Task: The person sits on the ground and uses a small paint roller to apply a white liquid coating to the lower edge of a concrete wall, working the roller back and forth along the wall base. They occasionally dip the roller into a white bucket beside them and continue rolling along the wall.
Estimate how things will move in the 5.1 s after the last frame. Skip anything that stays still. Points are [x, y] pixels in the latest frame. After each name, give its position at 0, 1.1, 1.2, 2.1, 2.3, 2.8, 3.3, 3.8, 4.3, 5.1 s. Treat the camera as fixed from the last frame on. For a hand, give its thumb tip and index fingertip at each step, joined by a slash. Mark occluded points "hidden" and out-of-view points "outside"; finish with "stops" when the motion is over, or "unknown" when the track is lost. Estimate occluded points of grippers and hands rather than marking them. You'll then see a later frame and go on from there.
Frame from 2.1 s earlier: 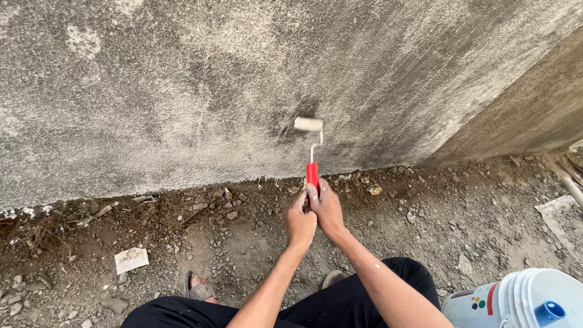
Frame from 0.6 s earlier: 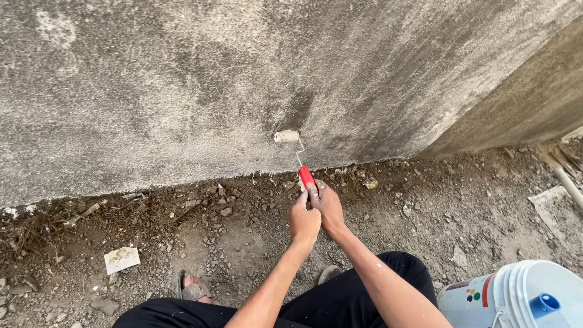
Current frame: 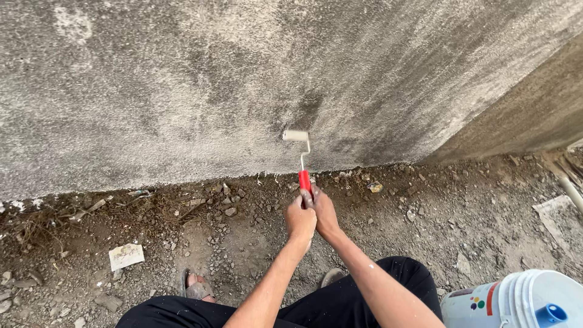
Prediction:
small paint roller with red handle: [303, 169] [299, 168] [301, 170] [324, 149] [347, 116] [330, 124] [323, 146] [297, 172] [322, 132] [305, 166]
left hand: [307, 196]/[313, 202] [306, 193]/[312, 190] [308, 194]/[313, 194] [323, 204]/[318, 176] [338, 195]/[331, 157] [338, 189]/[316, 167] [344, 195]/[319, 174] [313, 191]/[310, 187] [338, 182]/[319, 162] [340, 194]/[316, 178]
right hand: [302, 188]/[305, 196] [301, 187]/[301, 192] [311, 187]/[301, 192] [322, 171]/[320, 174] [342, 140]/[339, 147] [321, 145]/[320, 156] [322, 169]/[320, 170] [299, 187]/[295, 186] [325, 161]/[320, 154] [312, 185]/[312, 176]

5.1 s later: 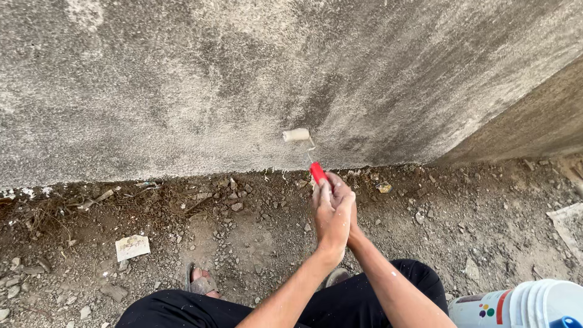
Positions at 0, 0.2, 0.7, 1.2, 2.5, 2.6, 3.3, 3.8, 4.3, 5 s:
small paint roller with red handle: [313, 163] [323, 148] [309, 167] [331, 135] [325, 154] [342, 140] [332, 154] [320, 169] [326, 160] [323, 167]
left hand: [349, 193]/[325, 176] [357, 192]/[331, 168] [336, 191]/[318, 182] [347, 185]/[324, 160] [349, 195]/[340, 185] [356, 190]/[336, 161] [351, 199]/[341, 184] [339, 199]/[332, 194] [340, 195]/[331, 183] [343, 203]/[326, 184]
right hand: [320, 183]/[320, 173] [327, 172]/[331, 159] [320, 185]/[317, 178] [328, 165]/[325, 156] [336, 181]/[327, 172] [339, 167]/[336, 160] [334, 178]/[333, 174] [330, 190]/[328, 182] [330, 180]/[325, 175] [318, 186]/[317, 186]

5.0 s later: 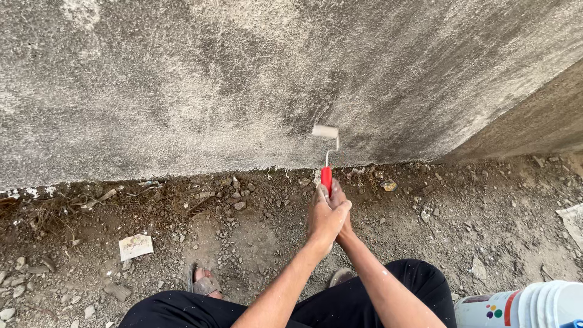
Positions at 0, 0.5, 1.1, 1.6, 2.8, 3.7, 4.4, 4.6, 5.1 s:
small paint roller with red handle: [327, 165] [337, 144] [339, 149] [344, 149] [320, 167] [338, 140] [329, 150] [333, 144] [327, 153]
left hand: [347, 202]/[330, 183] [349, 199]/[324, 171] [356, 203]/[329, 172] [367, 205]/[334, 166] [352, 211]/[317, 192] [363, 200]/[329, 160] [360, 203]/[326, 170] stops
right hand: [321, 184]/[320, 184] [334, 174]/[326, 168] [337, 179]/[324, 173] [340, 175]/[340, 166] [325, 191]/[322, 178] [335, 164]/[335, 163] [330, 175]/[332, 168] [327, 172]/[327, 164] [329, 176]/[329, 171]

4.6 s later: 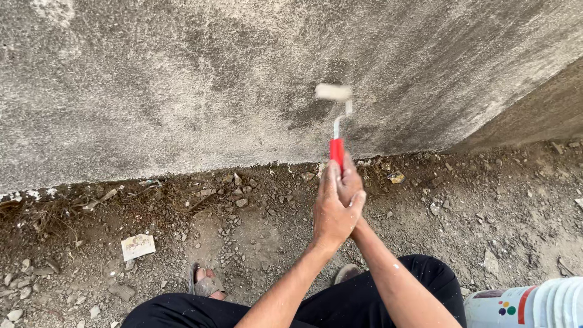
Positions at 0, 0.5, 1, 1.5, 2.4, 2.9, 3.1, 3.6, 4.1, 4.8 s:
small paint roller with red handle: [336, 137] [331, 147] [315, 166] [337, 135] [319, 160] [339, 135] [319, 160] [342, 139] [330, 151] [324, 158]
left hand: [363, 195]/[328, 162] [363, 196]/[325, 165] [353, 202]/[314, 180] [363, 195]/[331, 159] [352, 195]/[324, 174] [367, 195]/[329, 159] [355, 193]/[326, 173] [371, 195]/[335, 158] [368, 198]/[328, 167] [360, 203]/[327, 177]
right hand: [331, 166]/[331, 158] [332, 171]/[333, 165] [320, 189]/[317, 184] [341, 166]/[342, 154] [320, 185]/[318, 180] [336, 162]/[337, 160] [325, 182]/[319, 179] [334, 172]/[330, 163] [331, 176]/[330, 175] [328, 179]/[327, 180]

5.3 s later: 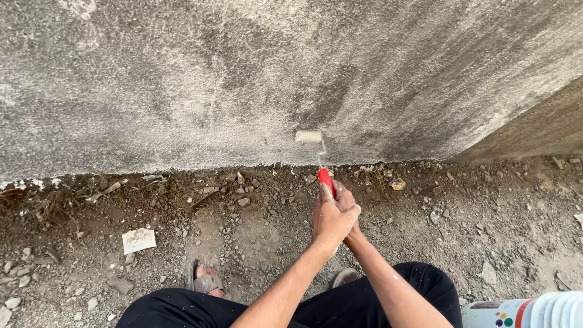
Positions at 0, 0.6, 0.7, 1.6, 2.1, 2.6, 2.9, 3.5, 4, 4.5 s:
small paint roller with red handle: [322, 168] [324, 165] [322, 169] [343, 146] [328, 161] [312, 161] [310, 170] [310, 175] [329, 139] [301, 196]
left hand: [359, 207]/[323, 178] [358, 205]/[322, 177] [357, 203]/[323, 178] [373, 204]/[340, 165] [361, 205]/[331, 178] [338, 193]/[312, 166] [350, 185]/[322, 162] [341, 209]/[315, 194] [344, 194]/[321, 163] [314, 208]/[310, 202]
right hand: [328, 186]/[326, 188] [328, 185]/[327, 182] [327, 188]/[326, 186] [340, 174]/[340, 172] [334, 182]/[331, 184] [305, 187]/[311, 168] [307, 181]/[312, 166] [311, 187]/[307, 181] [328, 167]/[325, 157] [305, 200]/[306, 187]

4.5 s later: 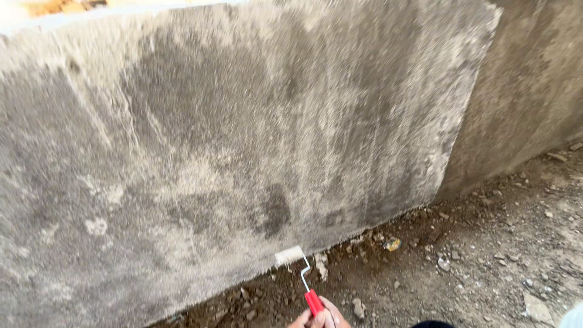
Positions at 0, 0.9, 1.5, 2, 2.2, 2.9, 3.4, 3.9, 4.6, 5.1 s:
small paint roller with red handle: [309, 290] [294, 120] [295, 167] [286, 261] [285, 276] [299, 206] [299, 96] [293, 236] stops
left hand: [323, 298]/[322, 292] [302, 134]/[311, 138] [304, 176]/[313, 183] [296, 265]/[303, 269] [294, 278]/[300, 281] [304, 222]/[310, 219] [302, 125]/[307, 128] [300, 250]/[305, 251] [304, 257]/[310, 252] [305, 248]/[310, 245]
right hand: [313, 292]/[311, 279] [305, 156]/[310, 134] [304, 199]/[308, 173] [292, 289]/[297, 261] [290, 304]/[296, 276] [304, 232]/[308, 210] [294, 138]/[311, 104] [296, 267]/[304, 237] [306, 274]/[310, 244] [306, 267]/[309, 241]

